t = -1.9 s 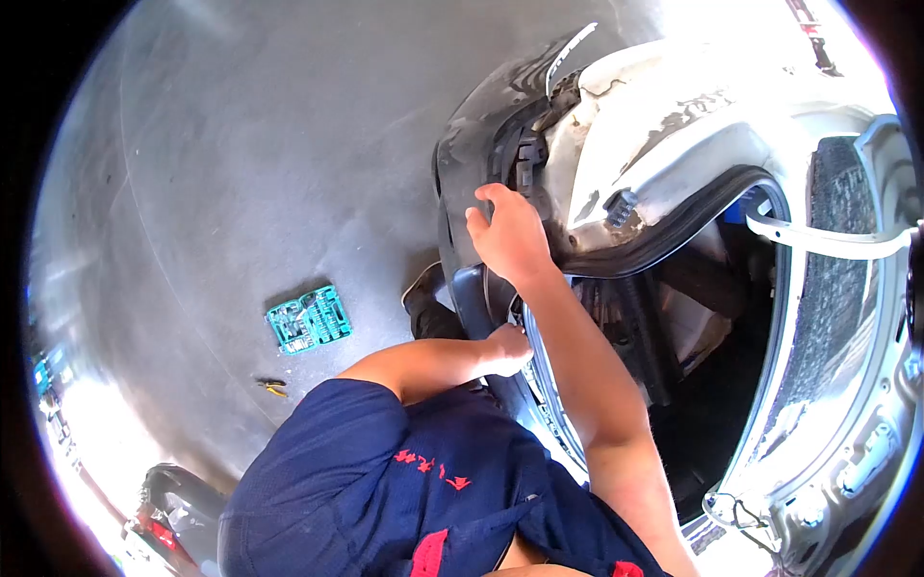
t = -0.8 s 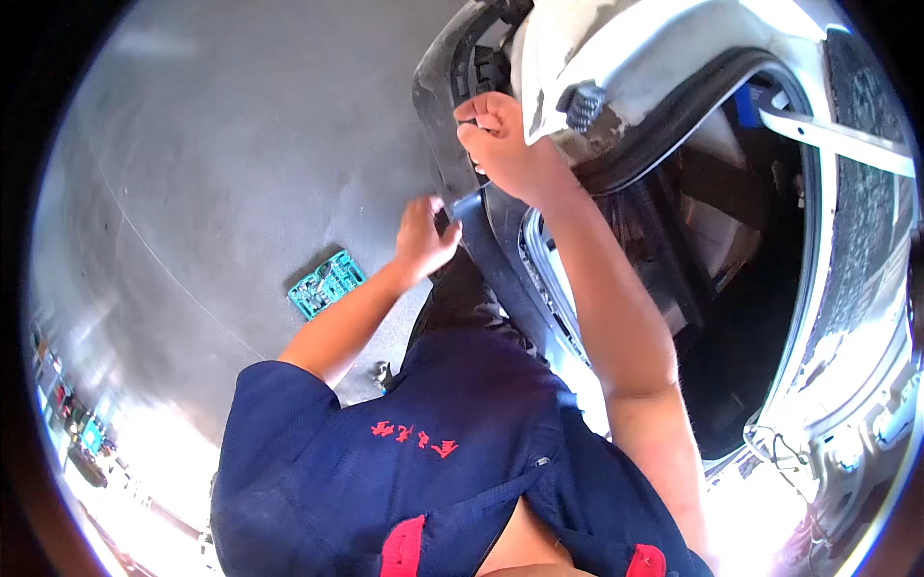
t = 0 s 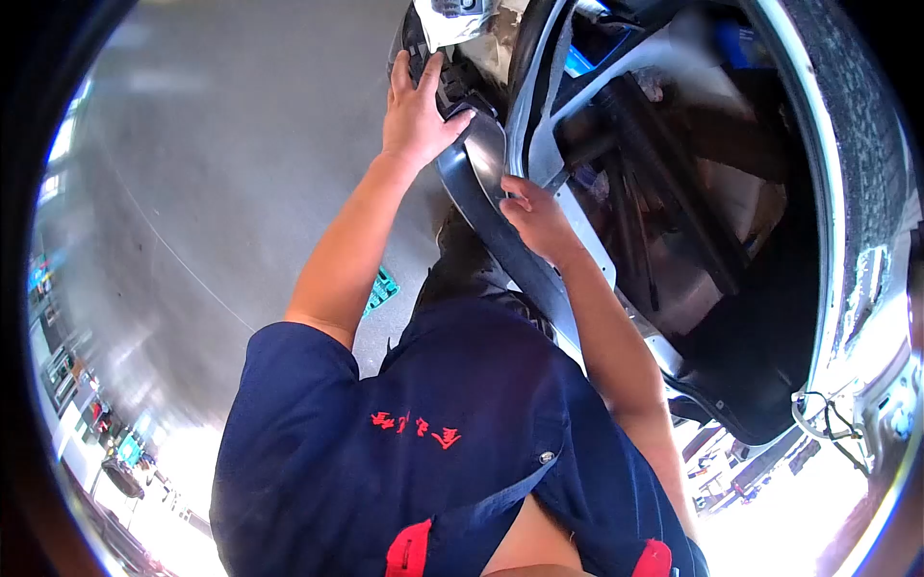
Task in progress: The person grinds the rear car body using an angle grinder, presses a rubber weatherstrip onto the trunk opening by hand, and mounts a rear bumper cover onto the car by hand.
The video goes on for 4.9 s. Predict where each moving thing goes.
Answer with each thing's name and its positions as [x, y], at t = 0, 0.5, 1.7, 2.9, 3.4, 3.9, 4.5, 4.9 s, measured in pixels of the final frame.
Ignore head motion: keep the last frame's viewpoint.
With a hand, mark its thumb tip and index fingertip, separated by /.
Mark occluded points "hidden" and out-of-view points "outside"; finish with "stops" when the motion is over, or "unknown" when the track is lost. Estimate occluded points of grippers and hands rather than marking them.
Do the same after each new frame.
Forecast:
black rear bumper cover: [517, 257] [513, 255] [594, 343] [596, 346] [603, 356] [608, 356] [636, 397] [636, 398]
left hand: [466, 110]/[439, 52] [471, 93]/[467, 74] [568, 324]/[587, 306] [572, 327]/[587, 308] [581, 337]/[594, 320] [600, 361]/[605, 340] [598, 352]/[601, 338] [598, 350]/[600, 337]
right hand: [503, 201]/[505, 184] [489, 214]/[499, 185] [621, 377]/[632, 363] [618, 366]/[624, 363] [626, 370]/[622, 367] [619, 371]/[619, 365] [695, 428]/[708, 425] [707, 419]/[714, 415]

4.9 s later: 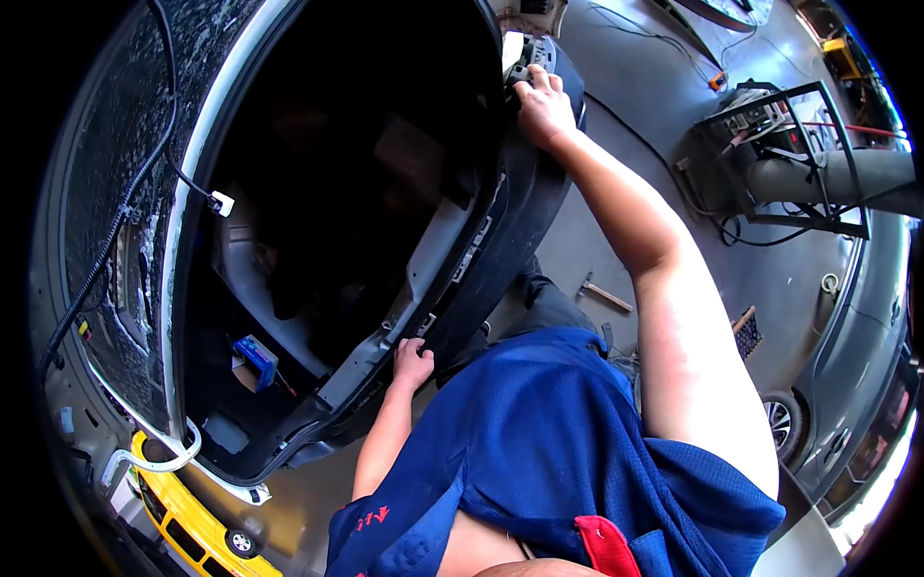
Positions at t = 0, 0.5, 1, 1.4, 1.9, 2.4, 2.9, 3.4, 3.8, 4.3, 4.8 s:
black rear bumper cover: [465, 310] [472, 301] [475, 299] [482, 293] [481, 288] [478, 287] [495, 282] [501, 276] [504, 260] [507, 247] [515, 236]
right hand: [526, 104]/[517, 87] [522, 103]/[519, 91] [534, 115]/[517, 92] [525, 111]/[512, 87] [533, 104]/[520, 88] [538, 102]/[524, 84] [536, 102]/[533, 88] [547, 102]/[532, 89] [544, 22]/[552, 24] [534, 30]/[532, 21] [559, 16]/outside

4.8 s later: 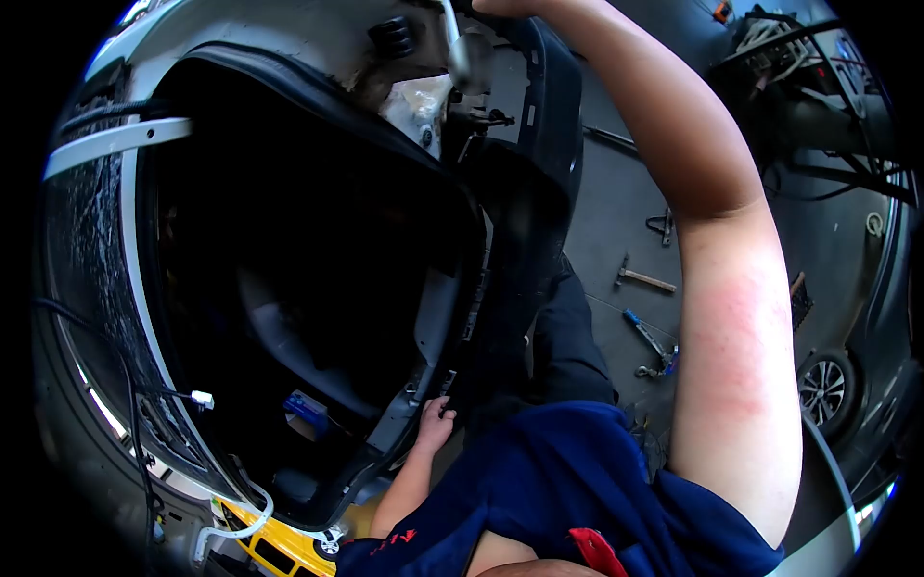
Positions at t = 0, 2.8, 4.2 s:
black rear bumper cover: [505, 317] hidden [497, 290]

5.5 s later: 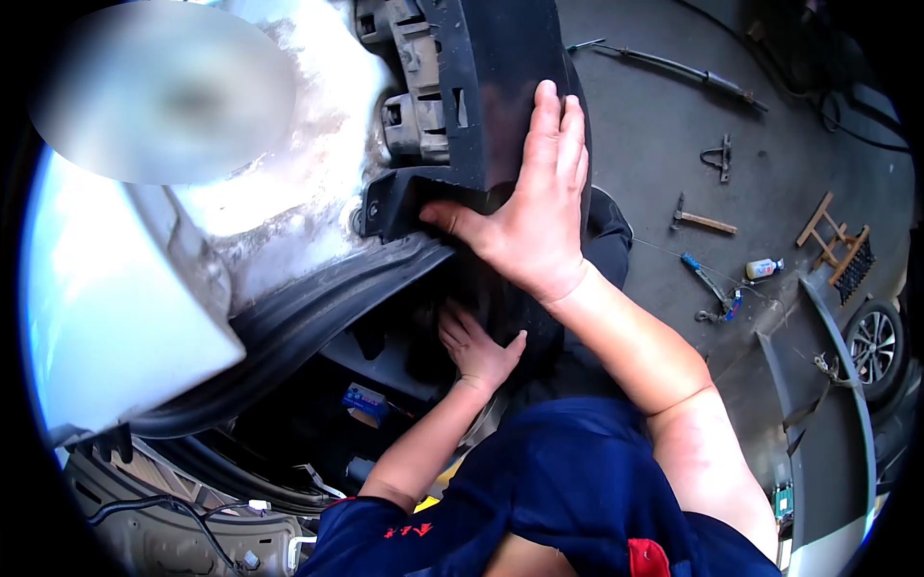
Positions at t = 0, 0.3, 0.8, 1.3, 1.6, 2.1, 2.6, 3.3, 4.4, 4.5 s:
black rear bumper cover: [537, 332] [546, 340] [540, 346] [533, 352] [524, 356] [501, 389] [502, 395] [497, 405] [462, 457] [453, 471]
left hand: [519, 334]/[451, 303] [519, 334]/[449, 303] [515, 334]/[451, 302] [515, 332]/[452, 303] [515, 326]/[455, 301] [474, 434]/[434, 414] [473, 430]/[436, 412] [473, 428]/[437, 415] [434, 481]/[424, 481] [429, 481]/[417, 481]
right hand: [440, 213]/[561, 88] [496, 209]/[567, 103] [533, 294]/[583, 231] [584, 275]/[583, 244] [567, 301]/[542, 292] [555, 307]/[535, 297] [536, 350]/[522, 339] [521, 379]/[507, 371] [485, 420]/[483, 414] [466, 447]/[471, 443]

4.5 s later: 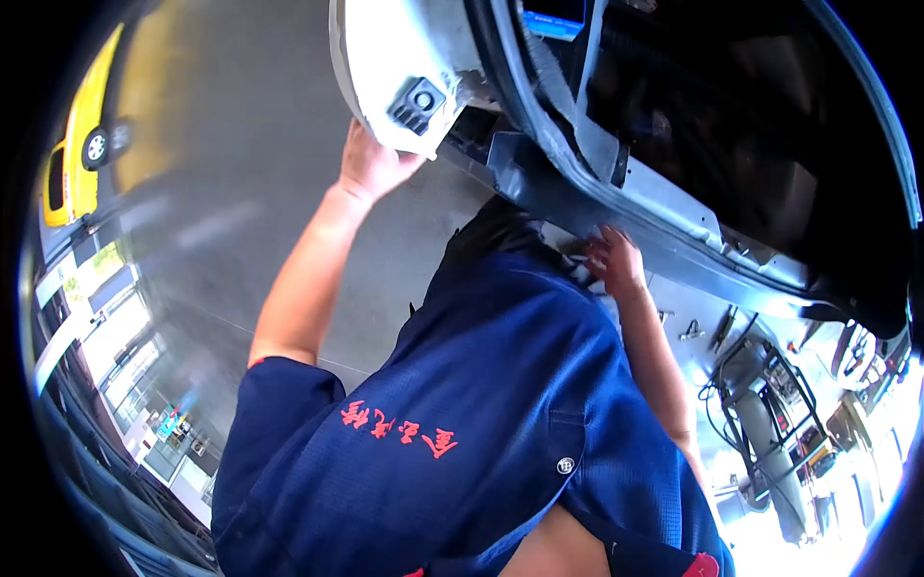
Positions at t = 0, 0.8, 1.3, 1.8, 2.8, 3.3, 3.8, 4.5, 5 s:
black rear bumper cover: [614, 235] [577, 236] [520, 210] [519, 205] [527, 206] [542, 205] [594, 235] [642, 251] [624, 255]
left hand: [424, 142]/[422, 107] [419, 124]/[421, 96] [403, 126]/[414, 107] [399, 129]/[409, 112] [397, 127]/[408, 112] [404, 125]/[412, 111] [414, 126]/[429, 109] [391, 123]/[399, 98] [406, 131]/[415, 102]
right hand: [607, 230]/[596, 231] [481, 132]/[507, 130] [466, 129]/[509, 124] [460, 131]/[507, 120] [449, 138]/[500, 132] [456, 146]/[503, 138] [486, 180]/[520, 165] [655, 259]/[671, 239] [658, 278]/[674, 266]

